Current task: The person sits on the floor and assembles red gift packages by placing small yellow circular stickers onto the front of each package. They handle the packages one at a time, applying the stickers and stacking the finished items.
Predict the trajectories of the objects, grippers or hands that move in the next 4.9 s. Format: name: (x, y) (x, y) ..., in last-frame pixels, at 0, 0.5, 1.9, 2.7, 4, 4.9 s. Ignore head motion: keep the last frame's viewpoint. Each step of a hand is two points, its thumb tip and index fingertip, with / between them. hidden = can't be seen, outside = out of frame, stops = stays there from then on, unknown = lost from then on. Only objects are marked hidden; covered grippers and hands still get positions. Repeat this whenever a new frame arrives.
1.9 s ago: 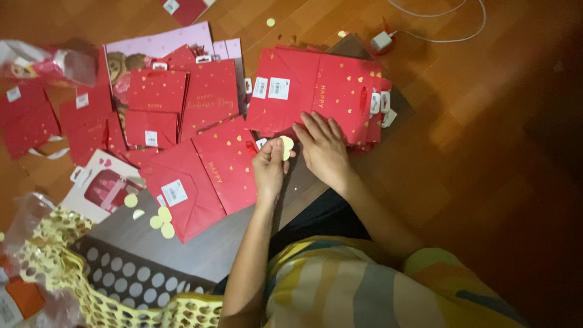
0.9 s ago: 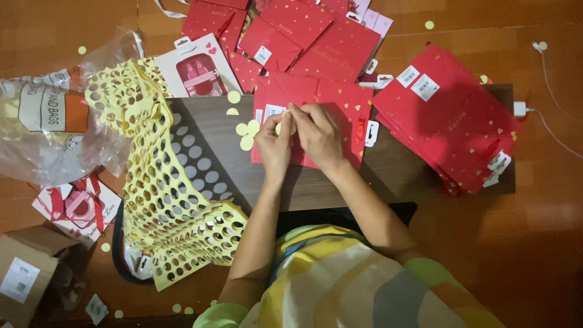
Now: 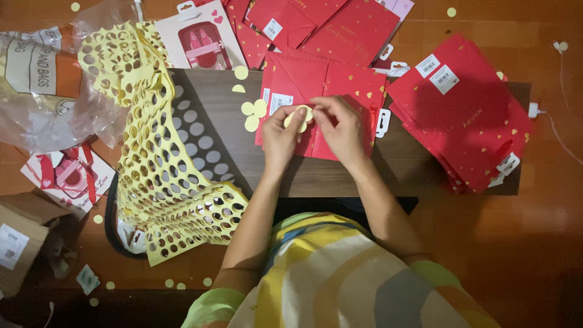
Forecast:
bunch of round yellow stickers: (300, 117) (306, 114) (310, 116) (309, 116) (306, 107) (293, 104)
left hand: (302, 109)/(306, 111) (302, 109)/(311, 109) (310, 111)/(316, 113) (311, 112)/(314, 109) (316, 98)/(318, 98) (293, 100)/(299, 105)
right hand: (317, 111)/(316, 101) (322, 107)/(322, 99) (326, 104)/(325, 100) (333, 111)/(330, 102) (326, 101)/(322, 86) (334, 110)/(342, 96)

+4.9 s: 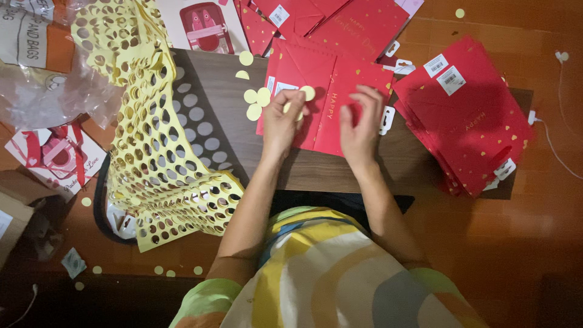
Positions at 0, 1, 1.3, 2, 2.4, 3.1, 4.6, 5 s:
bunch of round yellow stickers: (302, 98) (304, 106) (303, 107) (314, 118) (311, 118) (311, 121) (300, 130) (285, 116)
left hand: (302, 95)/(308, 100) (306, 97)/(300, 108) (305, 99)/(303, 98) (314, 110)/(318, 95) (313, 111)/(320, 96) (311, 114)/(320, 99) (303, 122)/(312, 108) (283, 107)/(290, 92)
right hand: (343, 108)/(353, 94) (333, 94)/(334, 92) (324, 99)/(329, 98) (321, 104)/(328, 104) (321, 112)/(325, 109) (314, 154)/(324, 118) (324, 159)/(305, 144) (330, 154)/(324, 146)

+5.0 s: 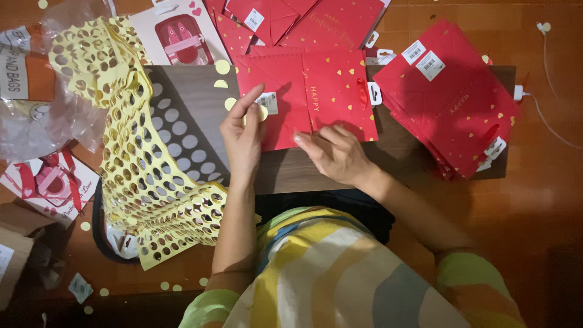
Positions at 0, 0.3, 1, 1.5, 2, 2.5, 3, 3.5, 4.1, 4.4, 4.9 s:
red gift bag with gold hearts: (308, 98) (312, 111) (449, 91) (446, 99) stops
red gift bag with gold hearts: hidden (331, 82) (331, 82) (331, 82) (331, 82) (293, 80) (303, 86) (304, 91) (300, 96) (296, 99) (294, 100)
bunch of round yellow stickers: (258, 114) (238, 112) (388, 147) (379, 150) (305, 124) (284, 109) (297, 109) hidden hidden hidden hidden
left hand: (255, 105)/(260, 89) (222, 103)/(222, 86) (396, 141)/(406, 113) (385, 144)/(393, 119) (305, 114)/(305, 93) (285, 101)/(280, 82) (294, 103)/(292, 82) (299, 102)/(300, 87) (298, 102)/(298, 86) (299, 104)/(296, 89) (298, 104)/(296, 92)
right hand: (308, 147)/(298, 139) (343, 146)/(346, 137) (438, 122)/(443, 113) (406, 127)/(439, 102) (336, 112)/(342, 94) (312, 86)/(310, 86) (304, 91)/(308, 91) (303, 93)/(309, 90) (304, 91)/(310, 87) (306, 96)/(310, 95) (302, 101)/(307, 99)

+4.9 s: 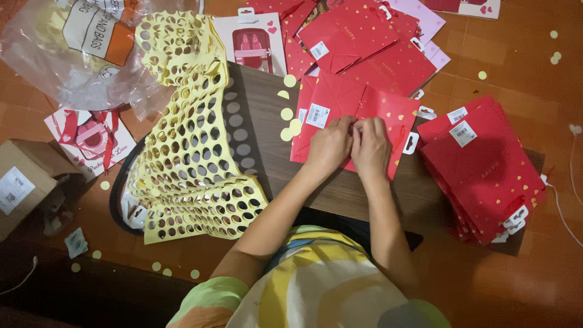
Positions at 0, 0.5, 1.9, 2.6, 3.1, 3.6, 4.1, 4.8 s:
red gift bag with gold hearts: (357, 124) (359, 127) (372, 134) (483, 172) (474, 164) stops
bunch of round yellow stickers: hidden hidden (317, 157) (404, 185) (373, 156) (344, 151) (350, 150) (352, 150)
left hand: (351, 130)/(352, 118) (347, 133)/(353, 119) (312, 158)/(314, 150) (412, 180)/(420, 173) (377, 149)/(375, 152) (340, 145)/(345, 146) (301, 144)/(294, 124) (339, 141)/(342, 136)
right hand: (355, 128)/(360, 128) (352, 147)/(357, 142) (402, 190)/(438, 182) (439, 201)/(471, 183) (389, 163)/(389, 162) (351, 153)/(356, 153) (355, 152)/(360, 153) (357, 151)/(361, 152)

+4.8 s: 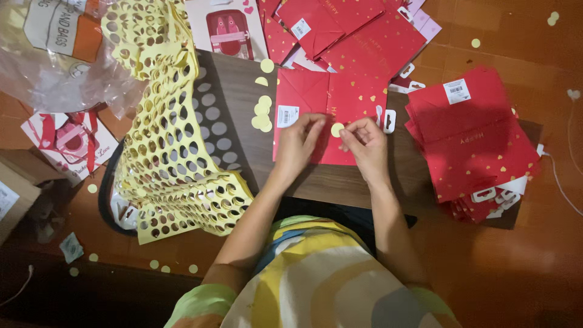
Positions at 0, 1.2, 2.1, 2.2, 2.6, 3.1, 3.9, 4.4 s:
red gift bag with gold hearts: (329, 117) (329, 117) (326, 120) (325, 120) (325, 123) (322, 123) (323, 136) (430, 142)
bunch of round yellow stickers: (337, 130) (315, 149) (312, 150) (311, 150) hidden hidden (291, 172) (369, 174)
left hand: (322, 122)/(325, 117) (315, 150)/(314, 138) (313, 147)/(311, 124) (312, 147)/(312, 123) (315, 148)/(314, 121) (309, 153)/(310, 123) (288, 167)/(296, 136) (375, 170)/(396, 141)
right hand: (343, 131)/(347, 132) (328, 125)/(334, 124) (326, 122)/(336, 114) (327, 122)/(335, 112) (327, 129)/(335, 115) (323, 169)/(318, 139) (323, 182)/(316, 159) (437, 202)/(447, 177)

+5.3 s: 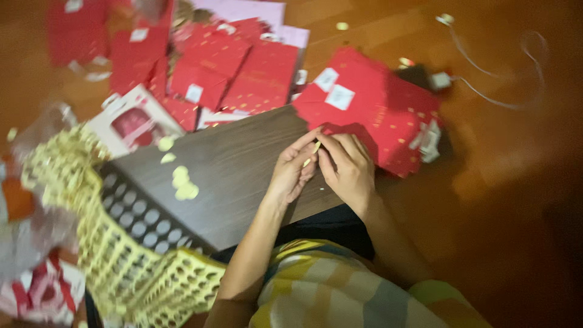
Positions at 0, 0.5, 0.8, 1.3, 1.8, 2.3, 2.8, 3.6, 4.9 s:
bunch of round yellow stickers: (314, 149) (235, 151) hidden hidden hidden hidden hidden hidden hidden
stack of red gift bags: (211, 68) (211, 68) (211, 68) (211, 68) (196, 51) (219, 69) (229, 73) (227, 69) (256, 159)
left hand: (311, 147)/(321, 131) (228, 123)/(239, 119) (196, 79)/(202, 68) (185, 10)/(196, 4) (208, 20)/(192, 2) (200, 20)/(175, 20) (214, 27)/(191, 28) (211, 1)/(198, 16) (262, 116)/(235, 106)
right hand: (322, 152)/(320, 135) (229, 137)/(217, 123) (187, 88)/(175, 72) (181, 20)/(165, 0) (212, 33)/(200, 1) (268, 57)/(257, 47) (264, 69)/(238, 69) (240, 52)/(220, 48) (253, 200)/(229, 181)

